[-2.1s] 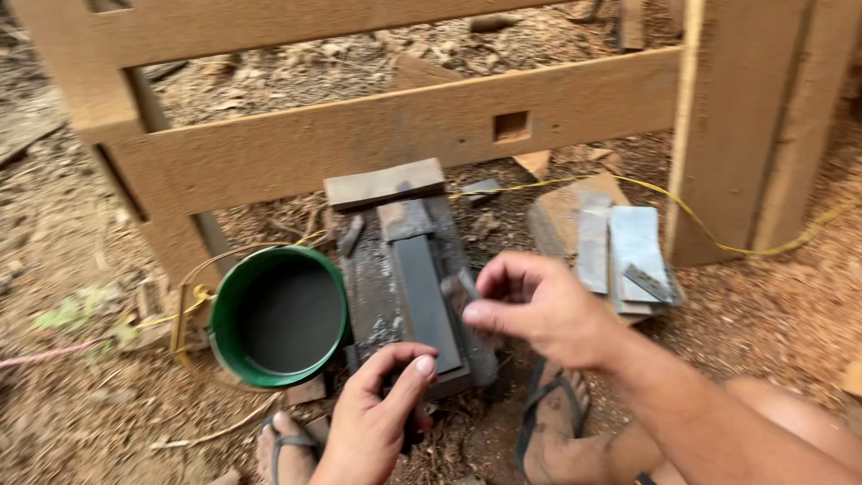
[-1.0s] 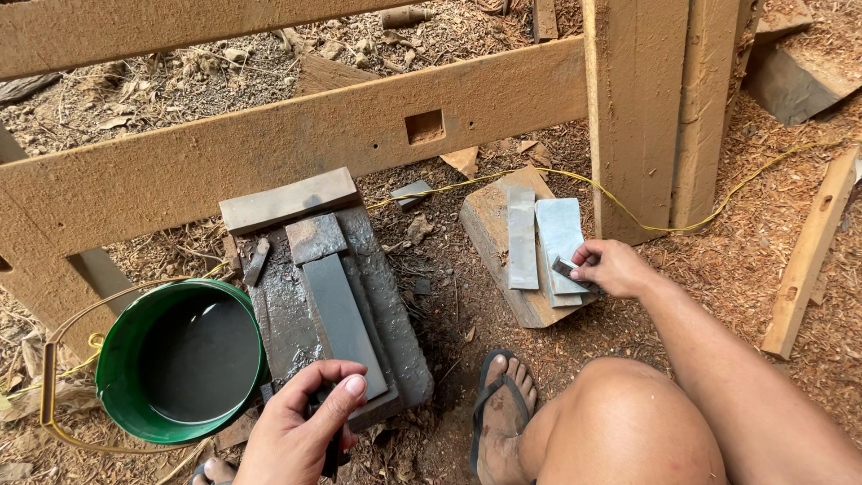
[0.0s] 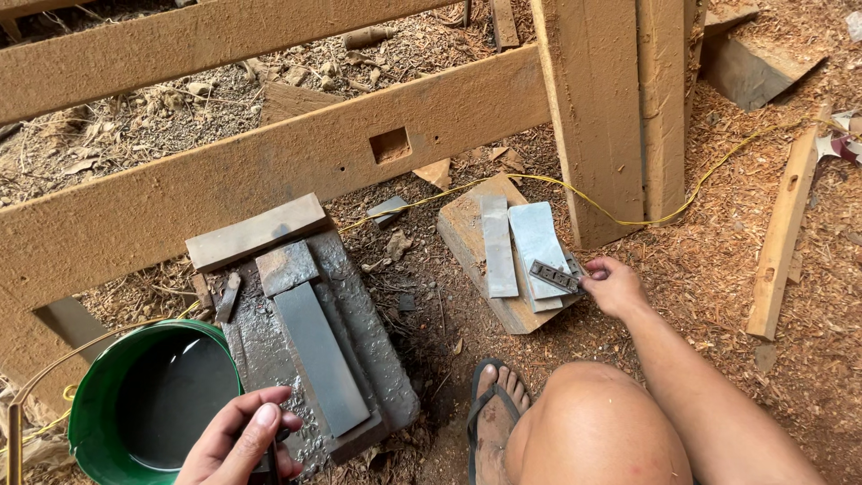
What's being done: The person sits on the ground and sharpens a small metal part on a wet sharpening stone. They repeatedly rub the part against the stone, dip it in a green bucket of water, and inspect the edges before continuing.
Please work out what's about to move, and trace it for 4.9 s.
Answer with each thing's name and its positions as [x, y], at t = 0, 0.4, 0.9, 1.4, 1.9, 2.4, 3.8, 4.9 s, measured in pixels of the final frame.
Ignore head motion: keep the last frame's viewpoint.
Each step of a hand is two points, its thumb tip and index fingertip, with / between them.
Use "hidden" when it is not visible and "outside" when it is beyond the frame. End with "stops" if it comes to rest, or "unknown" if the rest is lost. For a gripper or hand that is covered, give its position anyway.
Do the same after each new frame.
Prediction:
dark metal blade-sharpening jig with wing nuts: [269, 451] [264, 445] [245, 447] [240, 439] [234, 483] [242, 481] [250, 460] outside
slotted steel planer blade: [575, 268] [575, 262] [581, 242] [409, 265] [311, 445] [302, 455] [311, 455] outside
left hand: [271, 401]/[287, 397] [261, 398]/[277, 395] [222, 440]/[243, 364] [222, 471]/[218, 413] outside/[220, 438] outside/[228, 441] outside/[235, 434] outside/[273, 431]
right hand: [573, 275]/[581, 258] [569, 272]/[579, 256] [575, 238]/[574, 236] [434, 276]/[402, 248] [313, 450]/[303, 430] [297, 466]/[305, 441] [312, 468]/[305, 441] outside

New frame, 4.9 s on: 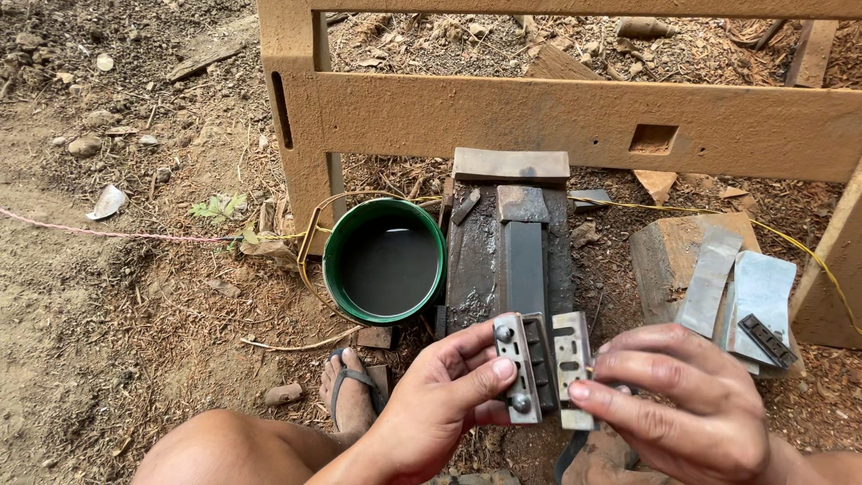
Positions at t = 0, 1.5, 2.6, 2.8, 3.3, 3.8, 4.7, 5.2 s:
dark metal blade-sharpening jig with wing nuts: [523, 366] [536, 390] [527, 372] [540, 385] [546, 396] [544, 396] [539, 389] [537, 384]
slotted steel planer blade: [572, 369] [566, 394] [551, 370] [557, 393] [563, 395] [570, 398] [569, 392] [562, 388]
left hand: [506, 358]/[521, 326] [525, 388]/[526, 335] [519, 377]/[512, 324] [537, 392]/[532, 333] [544, 407]/[541, 344] [533, 399]/[533, 340] [524, 389]/[524, 332] [524, 386]/[521, 331]
right hand: [598, 409]/[579, 374] [565, 442]/[553, 347] [568, 394]/[556, 374] [564, 383]/[555, 353] [563, 391]/[552, 364] [584, 380]/[569, 341] [568, 441]/[549, 337] [562, 435]/[544, 336]

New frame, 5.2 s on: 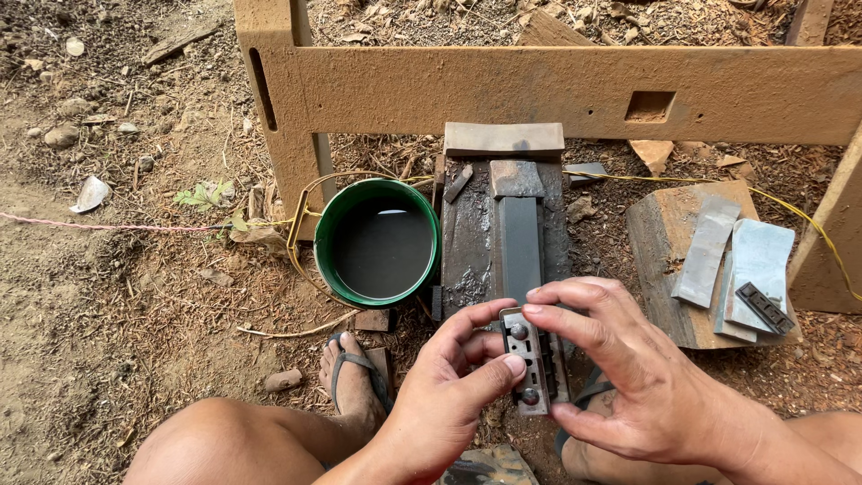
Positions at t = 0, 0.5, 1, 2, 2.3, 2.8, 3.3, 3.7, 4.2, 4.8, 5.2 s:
dark metal blade-sharpening jig with wing nuts: [528, 361] [515, 349] [526, 358] [488, 358] [490, 362] [501, 363] [506, 375] [492, 365] stops
slotted steel planer blade: [554, 364] [541, 343] [552, 361] hidden hidden hidden hidden hidden hidden hidden hidden
left hand: [514, 363]/[512, 308] [503, 354]/[501, 297] [518, 361]/[516, 306] [519, 376]/[516, 321] [512, 383]/[525, 323] [527, 400]/[532, 325] [540, 425]/[534, 325] [504, 408]/[520, 306] [498, 397]/[507, 294] stops
right hand: [554, 411]/[533, 310] [550, 414]/[547, 289] [537, 429]/[526, 308] [558, 402]/[537, 335] [551, 391]/[531, 330] [549, 388]/[545, 351] [541, 386]/[542, 359] [541, 377]/[538, 336] [544, 395]/[528, 360] [548, 393]/[525, 341] [544, 399]/[523, 361]

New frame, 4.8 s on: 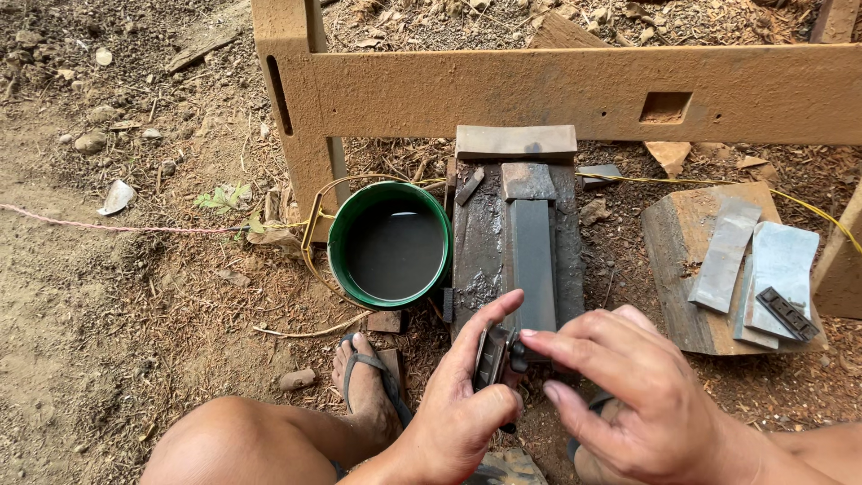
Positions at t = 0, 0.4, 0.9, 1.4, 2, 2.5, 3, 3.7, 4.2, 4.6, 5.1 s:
dark metal blade-sharpening jig with wing nuts: [494, 366] [496, 366] [486, 359] [469, 350] [467, 349] [468, 349] [479, 353] [482, 354] [509, 385] [486, 380] [390, 228]
left hand: [510, 401]/[518, 298] [509, 403]/[517, 301] [501, 386]/[513, 305] [483, 370]/[489, 299] [483, 367]/[487, 299] [485, 368]/[488, 298] [497, 372]/[500, 306] [497, 376]/[502, 306] [483, 336]/[531, 313] [480, 304]/[497, 315] [423, 232]/[401, 224]
right hand: [558, 396]/[534, 345] [553, 402]/[533, 364] [552, 394]/[537, 354] [534, 435]/[512, 380] [531, 437]/[511, 388] [531, 463]/[501, 408] [515, 424]/[513, 374] [510, 430]/[519, 365] [508, 431]/[521, 345] [542, 407]/[525, 313] [620, 402]/[595, 345]

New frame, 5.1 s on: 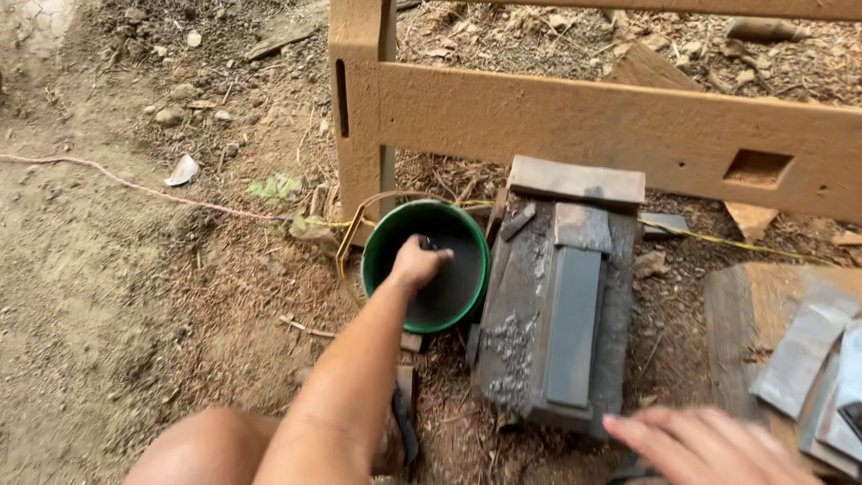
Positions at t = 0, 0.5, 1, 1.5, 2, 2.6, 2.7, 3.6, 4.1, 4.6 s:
dark metal blade-sharpening jig with wing nuts: [427, 247] [431, 248] [437, 251] [427, 272] [457, 239] [572, 412] [570, 394] [550, 439] [559, 425] [559, 404]
left hand: [460, 257]/[439, 243] [455, 273]/[449, 260] [458, 216]/[456, 219] [446, 209]/[450, 237] [511, 261]/[468, 239] [655, 435]/[598, 381] [654, 424]/[595, 373] outside/[608, 431] [648, 447]/[594, 403] [663, 477]/[594, 376]
right hand: outside/[626, 418] [626, 465]/[611, 431] outside/[559, 411] outside/[555, 410] outside/[565, 413] outside/[584, 427] outside/[576, 422] [570, 460]/[560, 413] [570, 421]/[584, 403] [572, 434]/[583, 404]

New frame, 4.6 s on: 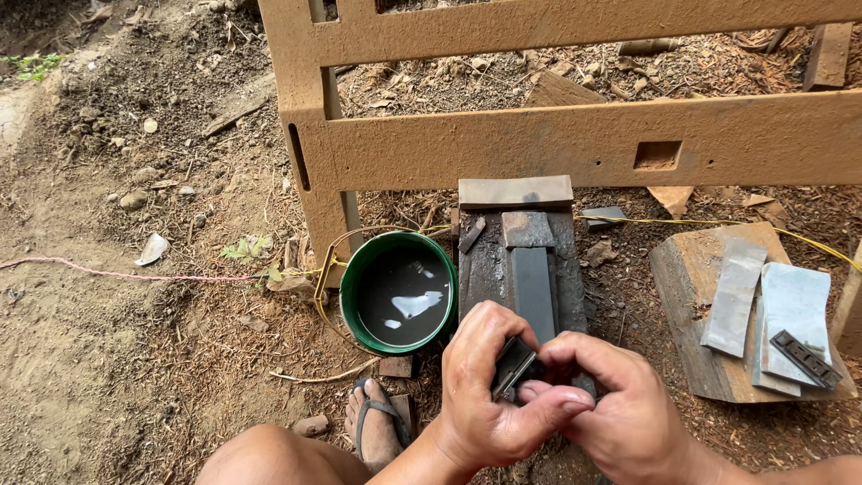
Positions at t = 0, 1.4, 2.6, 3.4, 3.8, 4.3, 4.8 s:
dark metal blade-sharpening jig with wing nuts: [515, 369] [491, 350] [489, 343] [475, 337] [467, 335] [476, 329] [475, 327]
left hand: [593, 398]/[533, 335] [551, 369]/[511, 329] [525, 348]/[508, 326] [492, 325]/[501, 322] [492, 320]/[497, 319] [437, 285]/[478, 308] [446, 291]/[472, 306]
right hand: [534, 396]/[539, 369] [525, 390]/[533, 353] [525, 371]/[521, 377] [524, 346]/[507, 386] [522, 342]/[512, 383] [485, 371]/[516, 350] [485, 356]/[520, 366]

